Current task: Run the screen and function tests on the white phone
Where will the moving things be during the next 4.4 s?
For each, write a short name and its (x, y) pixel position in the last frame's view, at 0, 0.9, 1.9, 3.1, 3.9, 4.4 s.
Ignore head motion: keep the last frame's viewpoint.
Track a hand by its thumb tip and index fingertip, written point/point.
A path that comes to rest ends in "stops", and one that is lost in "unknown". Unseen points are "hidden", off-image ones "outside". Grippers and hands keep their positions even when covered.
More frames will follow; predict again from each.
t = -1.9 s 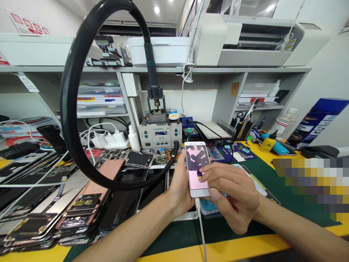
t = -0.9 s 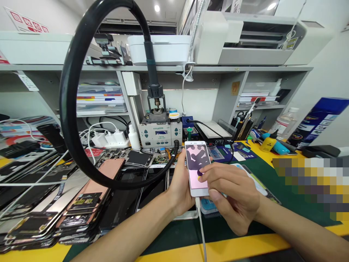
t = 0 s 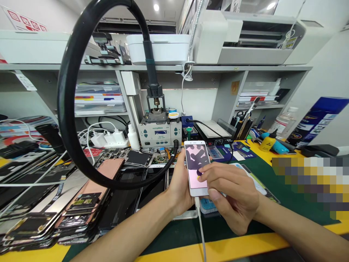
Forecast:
white smartphone with charging cable: (198, 168) (199, 168) (200, 168) (193, 158) (196, 159) (195, 161)
left hand: (186, 148)/(211, 158) (187, 148)/(212, 158) (187, 148)/(211, 158) (181, 141)/(207, 148) (190, 148)/(204, 151) (182, 149)/(201, 154)
right hand: (213, 195)/(209, 200) (213, 195)/(207, 200) (219, 181)/(215, 191) (215, 154)/(207, 139) (200, 177)/(194, 150) (213, 177)/(193, 150)

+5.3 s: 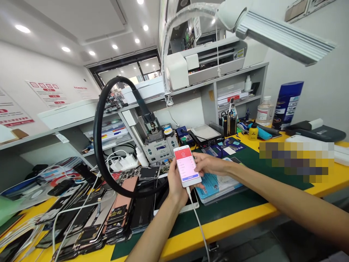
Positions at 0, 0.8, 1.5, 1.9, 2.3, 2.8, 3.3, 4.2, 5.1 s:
white smartphone with charging cable: (187, 166) (188, 167) (189, 165) (189, 164) (190, 163) (191, 164) (194, 168) stops
right hand: (195, 172)/(183, 159) (195, 166)/(187, 162) (198, 165)/(184, 158) (198, 166)/(185, 159) (193, 155)/(186, 152) (196, 158)/(189, 155) (195, 160)/(187, 155) stops

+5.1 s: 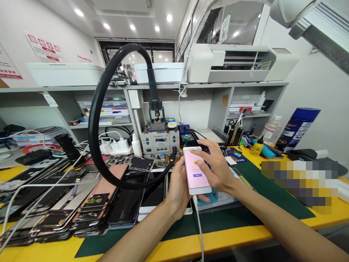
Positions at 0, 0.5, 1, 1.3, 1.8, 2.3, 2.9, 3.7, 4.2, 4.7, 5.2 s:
left hand: (187, 157)/(203, 158) (200, 175)/(200, 162) (195, 173)/(201, 164) (195, 173)/(202, 165) (193, 172)/(202, 166) (191, 170)/(200, 163) (190, 165)/(199, 159) (188, 157)/(200, 155) (188, 157)/(205, 160) stops
right hand: (199, 161)/(191, 152) (205, 157)/(196, 151) (203, 158)/(193, 152) (201, 160)/(191, 154) (206, 156)/(196, 151) (205, 155)/(196, 153) (208, 156)/(198, 154) (199, 164)/(190, 156) (197, 163)/(189, 152) (196, 165)/(187, 154) (196, 168)/(185, 161)

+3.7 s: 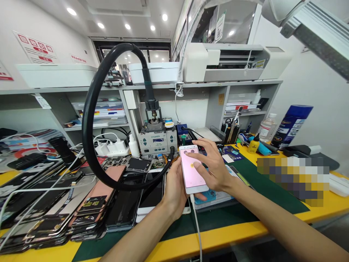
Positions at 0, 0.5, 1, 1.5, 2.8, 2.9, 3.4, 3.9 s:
right hand: (196, 163)/(187, 155) (194, 162)/(186, 151) (193, 164)/(184, 154) (193, 167)/(182, 160) (193, 169)/(182, 163) (193, 170)/(182, 163) (193, 171)/(182, 167) (193, 170)/(182, 164)

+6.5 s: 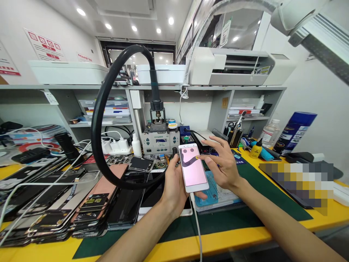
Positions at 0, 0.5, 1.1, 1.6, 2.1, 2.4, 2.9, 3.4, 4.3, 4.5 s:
white smartphone with charging cable: (193, 167) (195, 169) (197, 170) (197, 170) (198, 172) (200, 173) (201, 175) (200, 173) (195, 166) (195, 167)
left hand: (180, 154)/(198, 155) (182, 155)/(199, 155) (183, 156)/(201, 158) (184, 156)/(202, 158) (186, 156)/(205, 161) (188, 157)/(207, 162) (189, 158)/(208, 164) (186, 157)/(208, 161) (183, 154)/(201, 155) (182, 153)/(200, 154)
right hand: (208, 158)/(197, 157) (210, 154)/(200, 153) (210, 153)/(200, 150) (210, 153)/(200, 150) (209, 154)/(198, 151) (207, 155)/(196, 152) (206, 157)/(195, 152) (216, 152)/(203, 145) (213, 155)/(203, 146) (214, 155)/(204, 144)

